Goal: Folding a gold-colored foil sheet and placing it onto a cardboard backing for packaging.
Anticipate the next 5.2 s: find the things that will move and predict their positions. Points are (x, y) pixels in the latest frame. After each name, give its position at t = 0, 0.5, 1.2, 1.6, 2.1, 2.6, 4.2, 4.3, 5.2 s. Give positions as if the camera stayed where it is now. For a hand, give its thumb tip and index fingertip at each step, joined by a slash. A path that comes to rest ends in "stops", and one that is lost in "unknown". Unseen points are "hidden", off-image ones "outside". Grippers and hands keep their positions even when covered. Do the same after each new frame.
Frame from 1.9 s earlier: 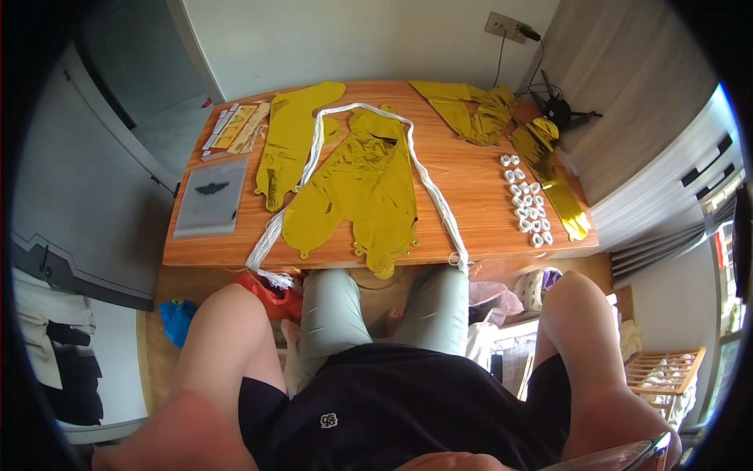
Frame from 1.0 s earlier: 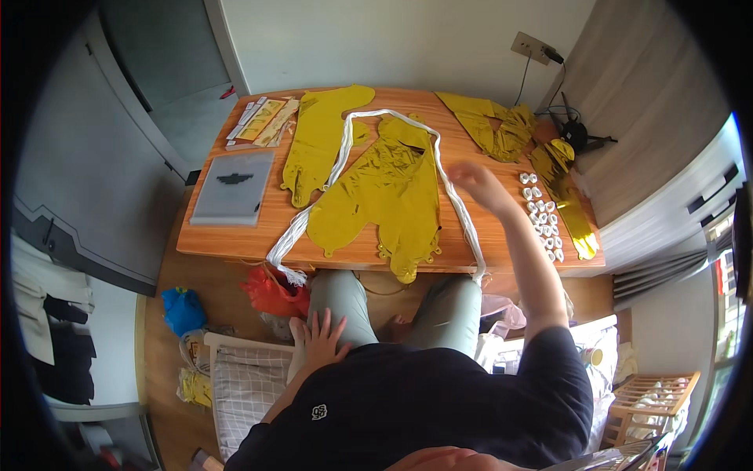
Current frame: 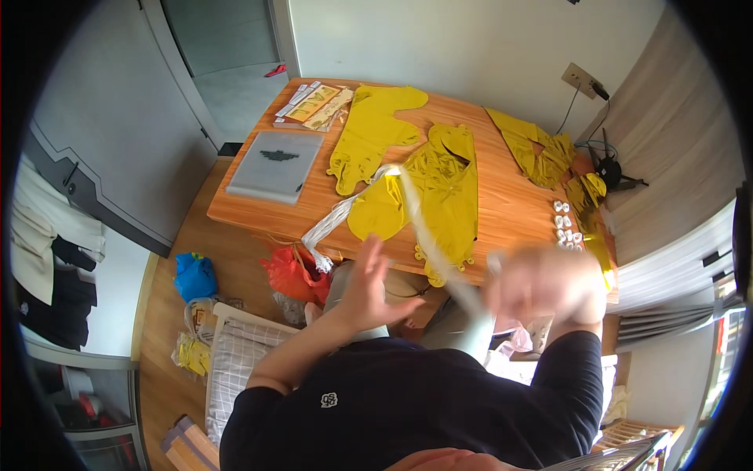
bundle of white ribbons: (412, 203) (425, 318) (412, 307) (357, 327) (378, 322) (409, 325) stops
left hand: (412, 293)/(395, 258) (326, 323)/(327, 321) (190, 250)/(193, 245) (139, 256)/(143, 257) (219, 279)/(217, 270) (366, 195)/(373, 178) (431, 198)/(429, 165) (431, 199)/(429, 164) (457, 157)/(461, 152)
right hand: (505, 309)/(495, 302) (645, 326)/(642, 320) (594, 323)/(600, 304) (519, 334)/(523, 316) (501, 347)/(510, 322) (488, 231)/(483, 218) (444, 197)/(462, 168) stops

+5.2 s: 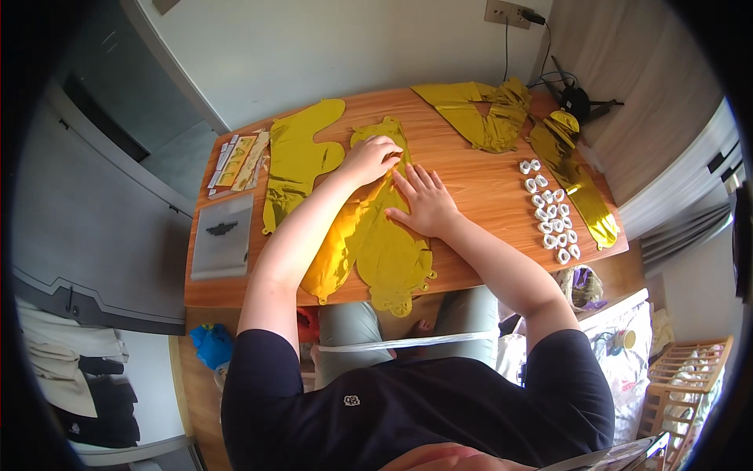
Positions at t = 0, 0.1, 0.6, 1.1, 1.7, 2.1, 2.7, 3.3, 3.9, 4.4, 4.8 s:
left hand: (395, 156)/(398, 148) (398, 156)/(401, 149) (405, 156)/(401, 148) (404, 162)/(406, 150) (392, 226)/(397, 212) (415, 252)/(428, 241) (386, 240)/(395, 227) (357, 262)/(362, 239) (405, 246)/(408, 229) (386, 261)/(391, 234) (382, 270)/(389, 232)

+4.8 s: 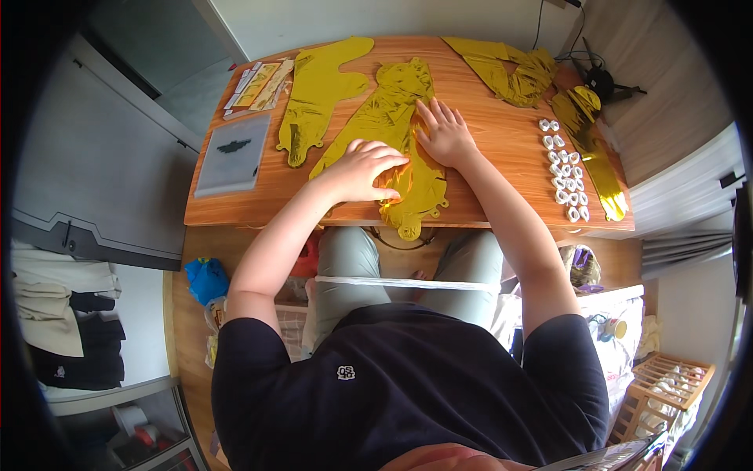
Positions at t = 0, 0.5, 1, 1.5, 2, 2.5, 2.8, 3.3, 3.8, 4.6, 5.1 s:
left hand: (394, 197)/(405, 160) (385, 205)/(407, 145) (384, 206)/(415, 137) (389, 196)/(419, 132) (386, 201)/(422, 133) (384, 203)/(425, 136) (390, 196)/(425, 126) (397, 169)/(413, 116) (395, 183)/(414, 116) (324, 184)/(318, 170) (399, 135)/(381, 99)
right hand: (417, 130)/(420, 99) (407, 134)/(422, 99) (405, 145)/(420, 100) unknown

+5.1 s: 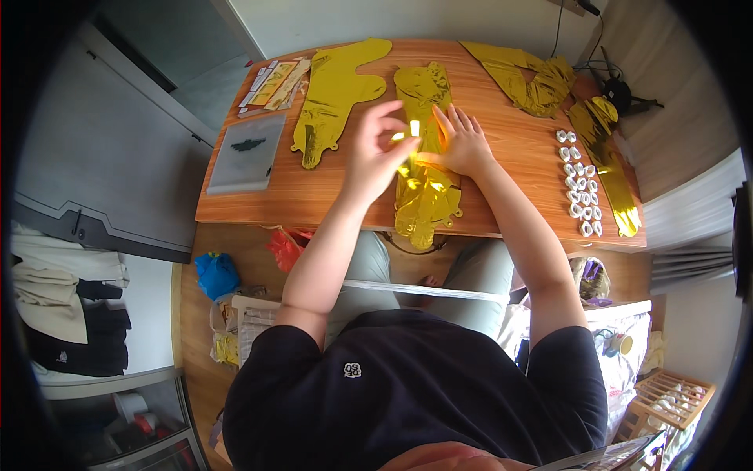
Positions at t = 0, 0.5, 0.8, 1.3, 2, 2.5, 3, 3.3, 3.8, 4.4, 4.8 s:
left hand: (417, 142)/(400, 104) (409, 132)/(409, 114) (415, 156)/(414, 121) (407, 154)/(417, 127) (418, 163)/(421, 126) (423, 172)/(428, 132) (425, 172)/(429, 130) (418, 173)/(434, 131) (416, 163)/(432, 131) (405, 121)/(409, 105) (401, 118)/(399, 92)
right hand: (420, 158)/(438, 105) (441, 133)/(437, 105) (446, 134)/(446, 113) (443, 141)/(445, 121) unknown

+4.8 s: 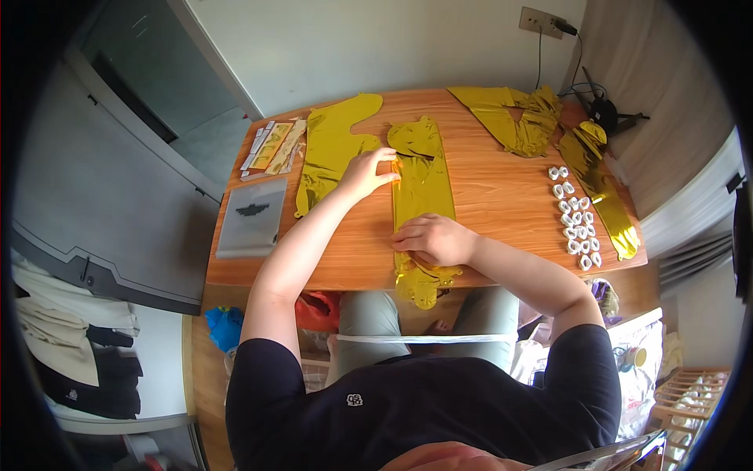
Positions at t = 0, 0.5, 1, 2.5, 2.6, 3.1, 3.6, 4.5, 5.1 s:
gold foil balloon sheet: (422, 204) (404, 199) (417, 200) (428, 215) stops
left hand: (397, 176)/(392, 151) (372, 173)/(375, 149) (403, 189)/(414, 168) (440, 237)/(436, 182) unknown
right hand: (415, 254)/(399, 246) (389, 255)/(380, 250) (387, 251)/(385, 246) (458, 246)/(447, 221) (456, 252)/(452, 218) (457, 245)/(459, 212) (468, 251)/(447, 242) (470, 250)/(458, 227) (448, 242)/(434, 236)

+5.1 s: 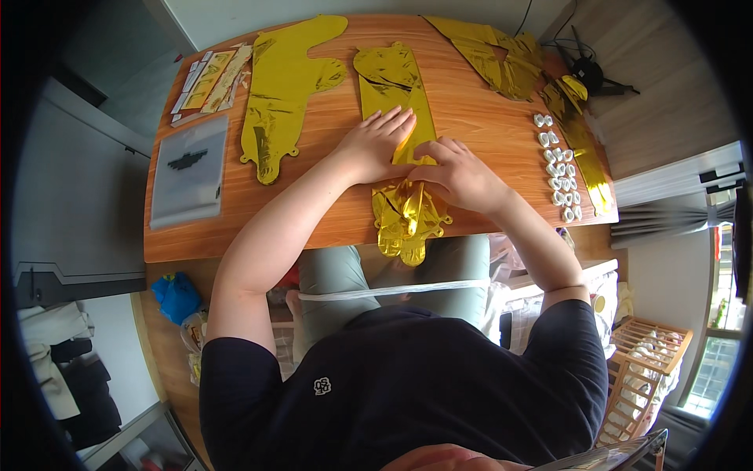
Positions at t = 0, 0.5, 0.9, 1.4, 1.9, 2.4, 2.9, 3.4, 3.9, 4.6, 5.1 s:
gold foil balloon sheet: (402, 151) (402, 150) (401, 149) (400, 149) (401, 151) (400, 160) (407, 185) (408, 193) (410, 200) (411, 200) (415, 178)
left hand: (416, 170)/(409, 114) (418, 159)/(411, 114) (417, 153)/(408, 113) unknown
right hand: (430, 184)/(415, 176) (418, 198)/(414, 187) (419, 203)/(423, 177) (416, 223)/(423, 155) (450, 170)/(440, 151) (456, 196)/(439, 179) (440, 227)/(424, 206) (444, 239)/(425, 217) (438, 240)/(427, 223) (439, 239)/(430, 225) (440, 223)/(439, 212)

